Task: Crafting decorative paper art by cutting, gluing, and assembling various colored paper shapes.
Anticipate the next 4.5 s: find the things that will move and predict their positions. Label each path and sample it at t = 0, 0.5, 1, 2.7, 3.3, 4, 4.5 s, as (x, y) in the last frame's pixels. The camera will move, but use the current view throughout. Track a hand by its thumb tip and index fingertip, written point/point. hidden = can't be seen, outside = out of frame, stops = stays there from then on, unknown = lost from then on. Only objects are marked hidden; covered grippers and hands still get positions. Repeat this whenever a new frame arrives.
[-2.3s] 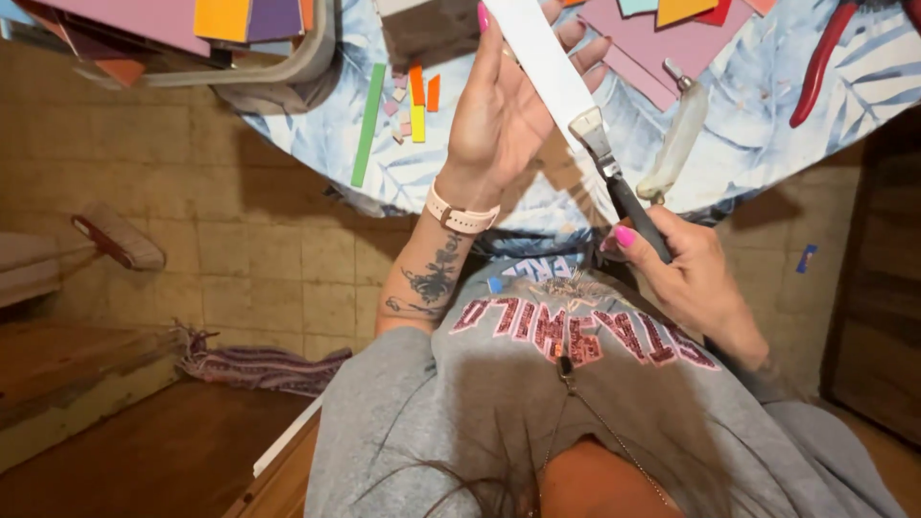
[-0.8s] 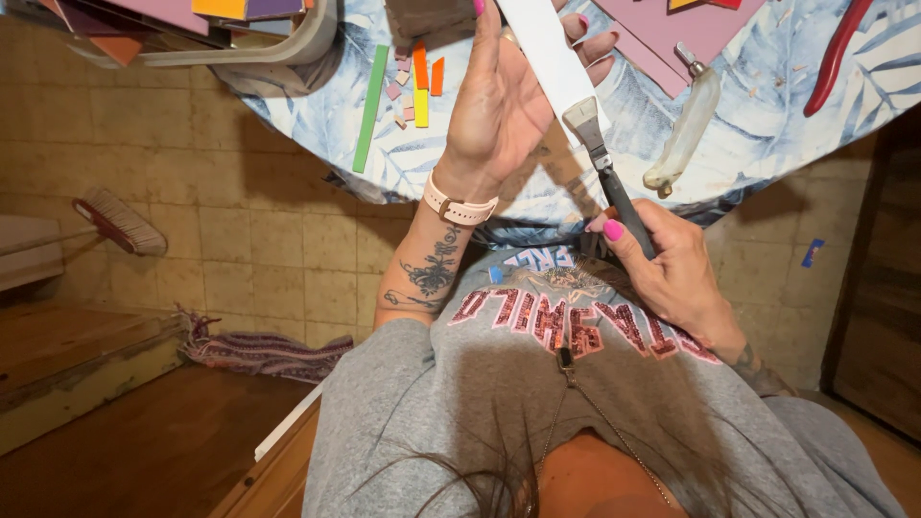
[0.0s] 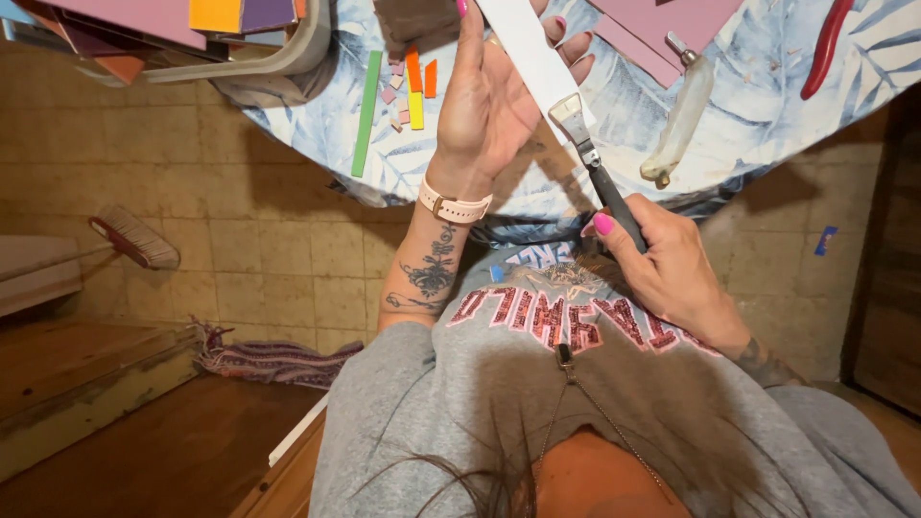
black-handled running pliers: (596, 171) (594, 183) (617, 193) (611, 206) (622, 203) (695, 167) (773, 92)
long white strip: (532, 55) (494, 51) (520, 75) (546, 123) (545, 114) (407, 119) (327, 122)
left hand: (464, 9)/(545, 9) outside/(508, 40) (473, 39)/(536, 76) (471, 59)/(539, 72) (522, 48)/(550, 65) (521, 93)/(527, 85) (293, 156)/(290, 158)
right hand: (603, 221)/(596, 230) (601, 220)/(626, 216) (639, 232)/(627, 197) (604, 238)/(610, 226) (632, 242)/(628, 224) (732, 207)/(742, 193) (788, 141)/(757, 140)

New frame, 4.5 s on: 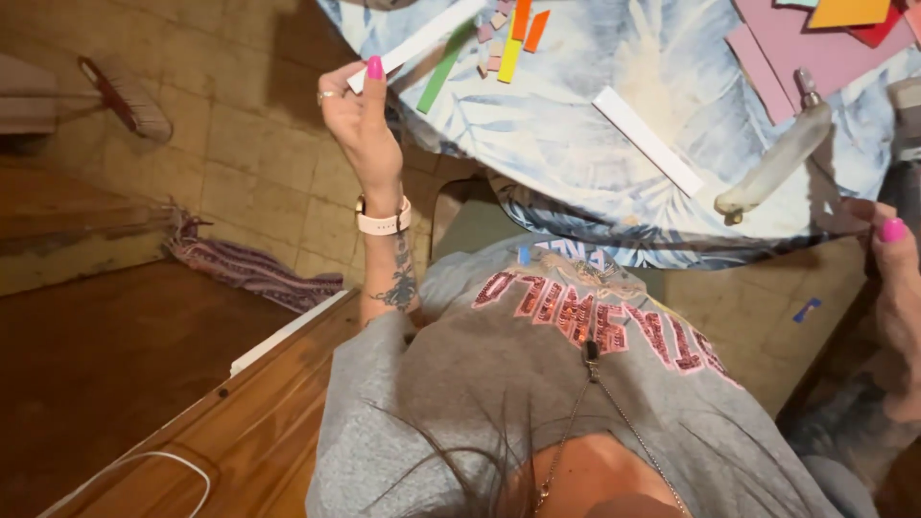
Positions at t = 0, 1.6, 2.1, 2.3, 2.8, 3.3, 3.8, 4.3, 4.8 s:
black-handled running pliers: (907, 165) outside outside outside outside outside stops
orange-yellow curved piece: (849, 11) (849, 11) (849, 11) (849, 11) (849, 11) outside (757, 98) outside outside
mint green piece: (796, 3) (796, 3) (796, 3) (796, 3) (796, 3) (796, 3) (796, 3) (796, 3) (777, 43)
left hand: (373, 68)/(365, 69) outside outside outside (662, 139)/(656, 133) (644, 165)/(648, 157) (723, 146)/(722, 62) unknown
right hand: (891, 219)/(849, 206) outside/(916, 239) outside outside outside outside/(913, 3) (767, 113)/(785, 124) outside outside

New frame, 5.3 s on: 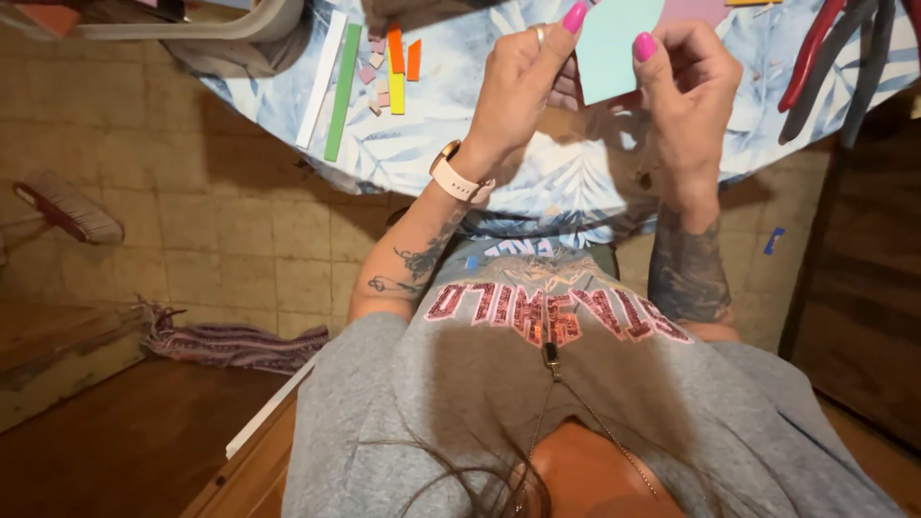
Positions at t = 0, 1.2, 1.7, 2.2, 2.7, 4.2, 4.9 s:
black-handled running pliers: (852, 60) (852, 60) (852, 60) (852, 60) (852, 60) (883, 47) (827, 60)
mint green piece: (614, 49) (597, 48) (596, 53) (589, 54) (571, 63) (584, 68) (594, 71)
left hand: (580, 18)/(585, 70) (553, 53)/(574, 27) (553, 58)/(573, 34) (585, 74)/(587, 44) (573, 71)/(574, 47) (588, 74)/(584, 66) (598, 76)/(594, 38)
right hand: (641, 36)/(641, 53) (640, 44)/(615, 52) (641, 47)/(618, 58) (635, 62)/(614, 52) (912, 51)/outside (852, 10)/outside (790, 76)/(820, 81)

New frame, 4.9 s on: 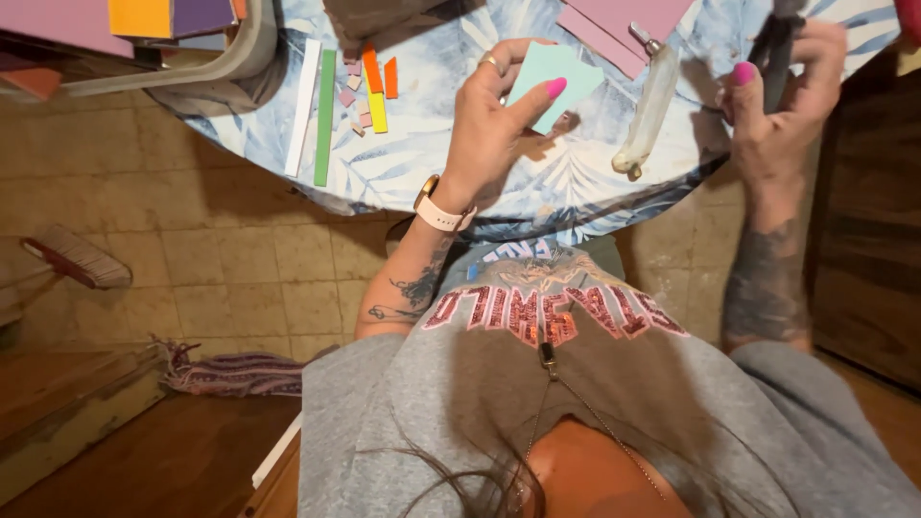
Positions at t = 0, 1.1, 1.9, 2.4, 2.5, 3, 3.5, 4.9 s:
black-handled running pliers: (777, 50) (646, 92) (642, 100) (649, 94) (649, 95) (647, 97) (645, 97) (748, 51)
mint green piece: (554, 83) (553, 96) (551, 101) (556, 99) (557, 98) (556, 99) (556, 99) (577, 108)
left hand: (560, 86)/(553, 51) (543, 93)/(544, 51) (540, 95)/(548, 56) (544, 93)/(550, 52) (546, 93)/(552, 52) (548, 95)/(552, 52) (543, 94)/(548, 52) (571, 99)/(578, 70)
right hand: (750, 65)/(781, 66) (678, 125)/(699, 129) (670, 137)/(711, 132) (704, 134)/(688, 87) (718, 130)/(704, 130) (704, 127)/(696, 130) (684, 135)/(684, 107) (622, 56)/(611, 61)

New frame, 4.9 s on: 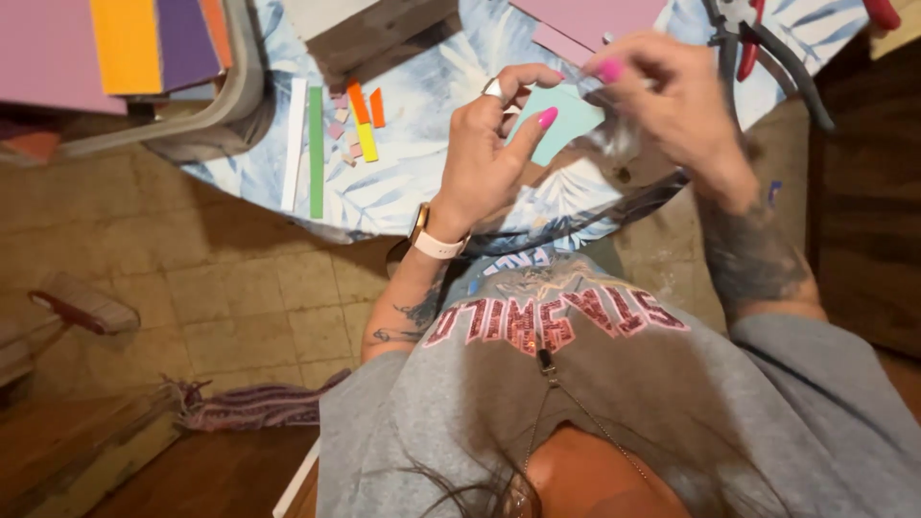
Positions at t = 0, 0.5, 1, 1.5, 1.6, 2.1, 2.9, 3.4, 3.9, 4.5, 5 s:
mint green piece: (560, 121) (551, 113) (529, 96) (539, 94) (540, 96) (518, 103) (542, 148) stops
translucent pistol-grip cutter: (634, 117) (634, 117) (634, 117) (637, 92) (637, 92) (647, 111) (525, 70) (641, 85) (619, 140) (610, 142) (606, 138)
left hand: (552, 112)/(556, 85) (542, 106)/(538, 67) (530, 104)/(504, 52) (492, 92)/(510, 55) (492, 92)/(510, 59) (492, 108)/(470, 82) (510, 158)/(476, 126) (580, 235)/(580, 166) (557, 194)/(508, 107) (554, 203)/(511, 110) (542, 207)/(512, 108)

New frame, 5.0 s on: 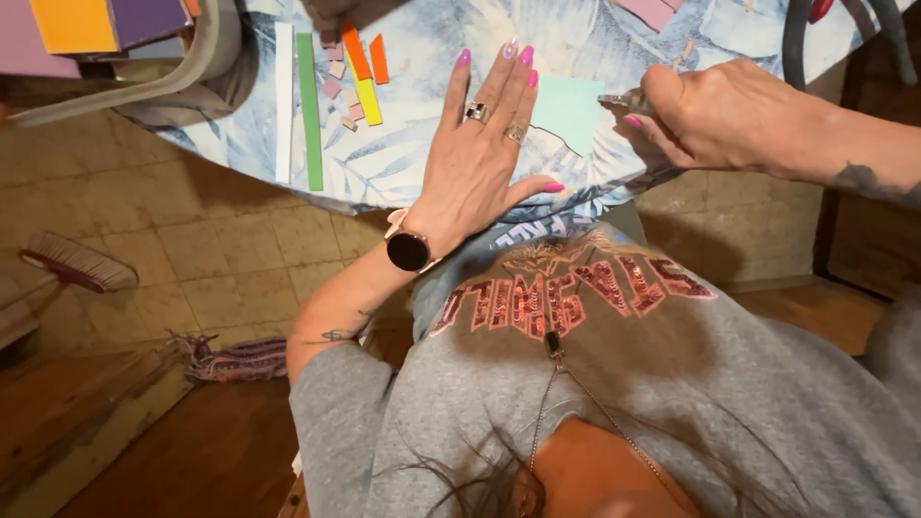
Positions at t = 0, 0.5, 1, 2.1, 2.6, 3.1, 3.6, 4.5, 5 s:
translucent pistol-grip cutter: (640, 102) (630, 98) (623, 96) (605, 95) (595, 95) (595, 95) (585, 95) (571, 93) hidden
left hand: (566, 187)/(536, 70) (565, 190)/(536, 71) (568, 192)/(539, 71) (558, 185)/(534, 74) (558, 182)/(538, 77) (557, 178)/(533, 71) (556, 182)/(533, 75) (559, 178)/(535, 76) (559, 165)/(526, 82)
right hand: (635, 126)/(672, 100) (635, 121)/(669, 91) (629, 120)/(668, 93) (612, 120)/(654, 89) (604, 112)/(643, 87) (606, 113)/(648, 88) (593, 114)/(631, 84) (578, 108)/(614, 81) (747, 26)/(742, 31)

